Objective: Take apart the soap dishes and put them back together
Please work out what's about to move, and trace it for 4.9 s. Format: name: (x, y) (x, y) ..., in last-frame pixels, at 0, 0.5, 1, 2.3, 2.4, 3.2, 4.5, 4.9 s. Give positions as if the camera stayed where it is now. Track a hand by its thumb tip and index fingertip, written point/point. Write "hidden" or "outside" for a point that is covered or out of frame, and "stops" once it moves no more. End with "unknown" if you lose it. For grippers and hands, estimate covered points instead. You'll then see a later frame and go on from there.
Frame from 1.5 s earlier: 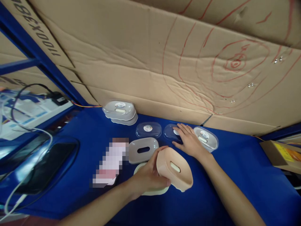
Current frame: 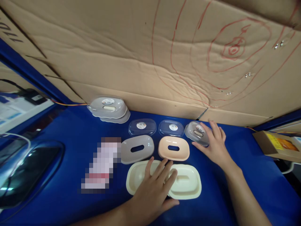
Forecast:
light gray slotted soap tray: (197, 134) (191, 144) (175, 159) (201, 150) (200, 151) (202, 154) stops
cream soap dish base: (142, 177) (142, 177) (142, 177) (142, 177) (142, 177) (142, 177) (135, 186) (131, 198)
cream soap dish base: hidden hidden (176, 158) (184, 185) (184, 185) (182, 173) (220, 194) (220, 194)
clear lid with round sticker: (197, 131) (192, 140) (202, 134) (197, 133) stops
left hand: (180, 205)/(178, 173) (181, 180)/(165, 139) (174, 179)/(165, 143) (181, 220)/(181, 160) (180, 223)/(181, 161) (180, 205)/(174, 150) (133, 200)/(129, 175) (128, 208)/(124, 179)
right hand: (194, 142)/(199, 125) (195, 158)/(195, 131) (202, 148)/(204, 128) (202, 160)/(201, 141) (202, 163)/(199, 144) (186, 194)/(181, 157) (156, 179)/(145, 166) (146, 162)/(136, 141)

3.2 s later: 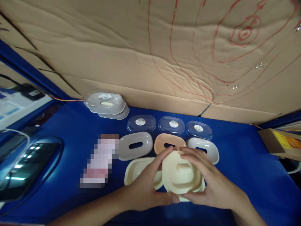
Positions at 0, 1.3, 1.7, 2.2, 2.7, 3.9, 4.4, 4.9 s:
taupe gray slotted soap tray: (135, 146) (135, 146) (135, 148) (151, 189) (152, 186) (141, 182) (141, 188) (141, 188)
cream soap dish base: (141, 173) (133, 184) (130, 195) (123, 214) (123, 210) (139, 181) (140, 187) (139, 186)
cream soap dish base: (181, 173) (222, 198) stops
clear lid with round sticker: (142, 124) (142, 124) (142, 124) (142, 124) (142, 124) (142, 124) (140, 124) (141, 131)
left hand: (179, 206)/(173, 148) (132, 196)/(128, 172) (127, 204)/(122, 176) (144, 220)/(122, 177) outside/(134, 155) (127, 181)/(139, 170) (123, 184)/(136, 177) (123, 184)/(139, 174)
right hand: (185, 194)/(181, 156) (155, 177)/(143, 164) (145, 160)/(135, 138) (169, 201)/(153, 174) (169, 193)/(150, 176) (166, 188)/(140, 175) (138, 130)/(137, 118) (140, 145)/(138, 124)

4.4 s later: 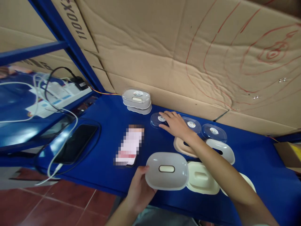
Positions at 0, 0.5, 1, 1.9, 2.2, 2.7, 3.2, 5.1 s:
taupe gray slotted soap tray: (166, 171) (168, 170) (167, 172) (170, 175) (171, 175) (171, 177) (173, 174) (184, 153)
clear lid with round sticker: (161, 120) (165, 125) (168, 167) (170, 173) (172, 173) (171, 175) (175, 172) (185, 151)
left hand: (151, 165)/(161, 162) (152, 164)/(164, 160) (151, 162)/(164, 162) (147, 163)/(166, 161) (149, 164)/(167, 161) (150, 169)/(168, 160) (152, 167)/(170, 159) (176, 148)/(181, 142)
right hand: (161, 124)/(160, 114) (166, 136)/(166, 119) (167, 187)/(168, 156) (173, 198)/(172, 163) (173, 197)/(172, 163) (173, 201)/(172, 165) (178, 195)/(174, 162) (185, 171)/(188, 147)

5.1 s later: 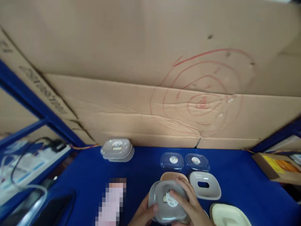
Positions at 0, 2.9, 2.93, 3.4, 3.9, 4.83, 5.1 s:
taupe gray slotted soap tray: (168, 203) (144, 167) stops
peach slotted soap tray: (174, 177) (174, 177) (174, 177) (173, 183) (174, 198) (171, 194) (169, 194)
cream soap dish base: hidden outside outside hidden hidden (164, 193) (162, 193)
clear lid with round sticker: (169, 200) (144, 164) stops
clear lid with round sticker: (172, 161) (172, 161) (172, 161) (172, 161) (172, 161) (173, 160) (184, 176)
left hand: (154, 204)/(164, 190) outside/(152, 201) outside/(150, 201) unknown
right hand: outside/(170, 194) outside outside (175, 224)/(171, 197) (191, 214)/(184, 208) (177, 169)/(174, 152) (185, 190)/(184, 165)

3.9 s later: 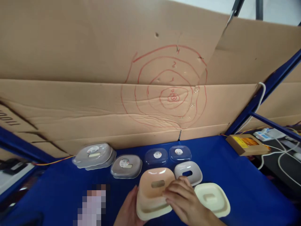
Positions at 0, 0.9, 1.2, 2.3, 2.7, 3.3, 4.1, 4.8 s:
peach slotted soap tray: (156, 190) (160, 188) (157, 188) (154, 200) (154, 195) (154, 200) (159, 212) (156, 170)
clear lid with round sticker: (157, 156) (158, 156) (165, 168) (152, 195) (150, 190) (151, 193) (157, 198) (156, 167)
right hand: (170, 200)/(163, 196) (162, 163)/(158, 148) (166, 180)/(165, 157) (162, 209)/(156, 182) (162, 205)/(156, 180) (159, 215)/(153, 188) (165, 212)/(160, 187) (160, 180)/(157, 160)

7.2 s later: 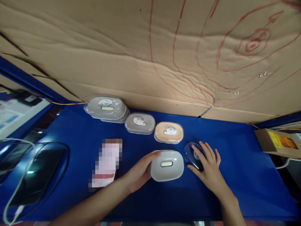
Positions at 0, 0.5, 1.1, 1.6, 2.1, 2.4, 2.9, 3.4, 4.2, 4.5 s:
light gray slotted soap tray: (167, 166) (161, 179) (161, 177) (164, 167) (164, 167) (165, 168) (167, 172) (164, 171) (165, 176) (165, 176)
clear lid with round sticker: (195, 156) (162, 176) (163, 173) (165, 164) (165, 164) (167, 165) (170, 165) (167, 166) stops
left hand: (161, 153)/(167, 153) (163, 154)/(169, 163) (163, 154)/(168, 158) (157, 146)/(168, 150) (156, 146)/(167, 152) (156, 148)/(167, 153) (157, 151)/(166, 148) (155, 146)/(166, 149) (157, 151)/(164, 156) (156, 148)/(165, 156)
right hand: (191, 161)/(193, 147) (161, 192)/(154, 175) (160, 191)/(157, 170) (166, 184)/(165, 165) (175, 174)/(168, 164) (177, 172)/(170, 163) (176, 176)/(171, 155) (170, 188)/(168, 166) (170, 191)/(176, 164) (175, 179)/(179, 162)

